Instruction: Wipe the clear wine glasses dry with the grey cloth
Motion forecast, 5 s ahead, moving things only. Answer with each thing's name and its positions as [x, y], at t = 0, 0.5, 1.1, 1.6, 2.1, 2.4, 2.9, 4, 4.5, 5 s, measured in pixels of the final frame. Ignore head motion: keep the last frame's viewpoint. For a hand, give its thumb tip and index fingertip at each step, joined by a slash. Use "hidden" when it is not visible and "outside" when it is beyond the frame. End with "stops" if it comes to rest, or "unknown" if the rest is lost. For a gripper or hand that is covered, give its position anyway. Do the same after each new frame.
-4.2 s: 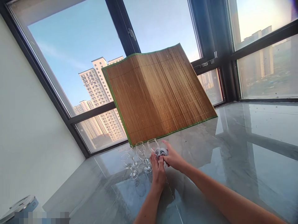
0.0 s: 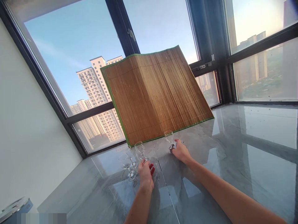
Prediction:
grey cloth: [173, 146] [174, 145] [160, 152] [161, 149] [163, 147] [164, 144] [164, 145] [161, 151] [161, 150] [167, 145]
clear wine glass: [142, 160] [148, 156] [152, 156] [152, 156] [152, 156] [152, 154] [156, 158] [154, 156] [145, 154] [146, 155]
left hand: [149, 161]/[146, 159] [151, 159]/[149, 157] [152, 160]/[151, 155] [149, 162]/[148, 153] [149, 162]/[146, 153] [149, 163]/[146, 155] [151, 164]/[153, 154] [151, 163]/[151, 156] stops
right hand: [172, 148]/[175, 141] [174, 146]/[178, 139] [157, 157]/[157, 141] [160, 153]/[158, 144] [161, 150]/[161, 140] [162, 148]/[163, 137] [164, 149]/[162, 140] [161, 153]/[159, 144] [160, 152]/[161, 145] [165, 145]/[165, 139]

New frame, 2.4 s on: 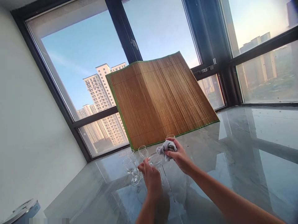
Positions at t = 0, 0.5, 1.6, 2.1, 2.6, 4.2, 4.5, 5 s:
grey cloth: [168, 148] [168, 149] [165, 155] [166, 154] [171, 149] [174, 156] [174, 155] [176, 155]
clear wine glass: [156, 159] [160, 162] [158, 161] [149, 158] [150, 160] [178, 150] stops
clear wine glass: [131, 172] [131, 172] [131, 172] [131, 172] [131, 172] [128, 169] [128, 166] [131, 163]
left hand: [153, 168]/[150, 159] [155, 168]/[157, 159] [156, 167]/[155, 160] [155, 163]/[153, 158] [158, 163]/[154, 160] [135, 171]/[122, 171] [136, 169]/[126, 169] unknown
right hand: [166, 152]/[167, 141] [168, 153]/[166, 144] [165, 157]/[163, 149] [164, 157]/[165, 149] [169, 149]/[169, 143] [171, 155]/[176, 148] [172, 155]/[178, 148] [176, 155]/[180, 148]

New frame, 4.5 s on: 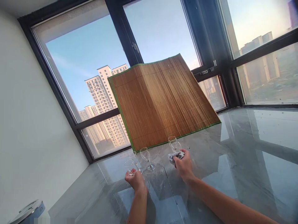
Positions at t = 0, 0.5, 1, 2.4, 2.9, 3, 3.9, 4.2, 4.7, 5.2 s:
grey cloth: [176, 157] [177, 156] [180, 156] [162, 160] [158, 167] [159, 166] [161, 162] [161, 166] stops
clear wine glass: [130, 167] [133, 164] [136, 161] [154, 164] [154, 167] [154, 167] [157, 163] [156, 166] [152, 160] [155, 164]
right hand: [174, 156]/[179, 149] [177, 157]/[182, 150] [179, 156]/[188, 148] [160, 163]/[159, 154] [163, 165]/[158, 156] [164, 165]/[159, 154] [165, 162]/[162, 151] [160, 168]/[159, 158] unknown

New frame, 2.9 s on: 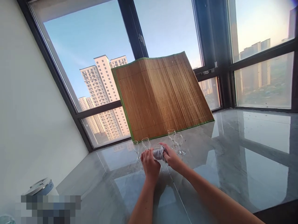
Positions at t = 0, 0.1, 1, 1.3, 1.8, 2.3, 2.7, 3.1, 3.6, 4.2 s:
grey cloth: [159, 154] [160, 153] [162, 149] [161, 153] [163, 152] [164, 152] [158, 170] [159, 167] [163, 158] [161, 149]
clear wine glass: [156, 154] [156, 154] [157, 151] [157, 153] [154, 149] [155, 152] [156, 152] [158, 150] [163, 144] [163, 139]
clear wine glass: [146, 145] [146, 145] [146, 145] [146, 145] [146, 145] [146, 145] [146, 145] [145, 147] [146, 149] [151, 149]
left hand: [152, 159]/[154, 150] [152, 159]/[154, 150] [152, 157]/[154, 148] [155, 156]/[155, 149] [155, 154]/[153, 149] [149, 157]/[148, 153] [149, 154]/[145, 148] [151, 153]/[148, 149] stops

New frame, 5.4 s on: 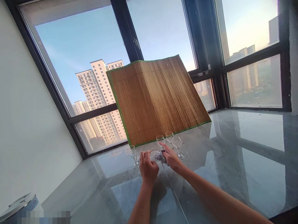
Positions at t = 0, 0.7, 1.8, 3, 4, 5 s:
grey cloth: [161, 156] [162, 163] [163, 153] hidden [164, 170] [159, 159]
clear wine glass: [154, 155] [155, 157] [146, 153] [158, 157] [163, 152] [166, 148]
clear wine glass: [134, 156] [134, 156] [134, 156] [134, 156] [136, 155] [149, 155]
left hand: [149, 163]/[152, 153] [151, 162]/[153, 155] [150, 157]/[151, 152] [153, 164]/[152, 158] [142, 159]/[138, 156] [149, 160]/[149, 155]
right hand: [163, 152]/[158, 144] [162, 158]/[154, 150] [163, 155]/[160, 145] unknown

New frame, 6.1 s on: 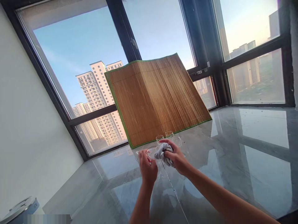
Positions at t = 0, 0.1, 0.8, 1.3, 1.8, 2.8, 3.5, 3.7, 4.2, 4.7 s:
grey cloth: [164, 152] [167, 150] [166, 151] [191, 133] [193, 139] [191, 139] stops
clear wine glass: [150, 154] [153, 152] [139, 151] [170, 159] [171, 157] [174, 160] [175, 159] [175, 159] [173, 159] [171, 159]
left hand: [153, 160]/[151, 154] [154, 159]/[151, 154] [145, 156]/[145, 154] [179, 172]/[174, 161] [181, 171]/[176, 156] [180, 174]/[176, 166] [184, 172]/[177, 158] [185, 171]/[177, 154] [183, 168]/[176, 154] [175, 164]/[175, 155]
right hand: [164, 152]/[161, 142] [166, 148]/[164, 139] [166, 149]/[163, 142] [192, 133]/[195, 128] [192, 139]/[195, 136] [191, 140]/[193, 137] stops

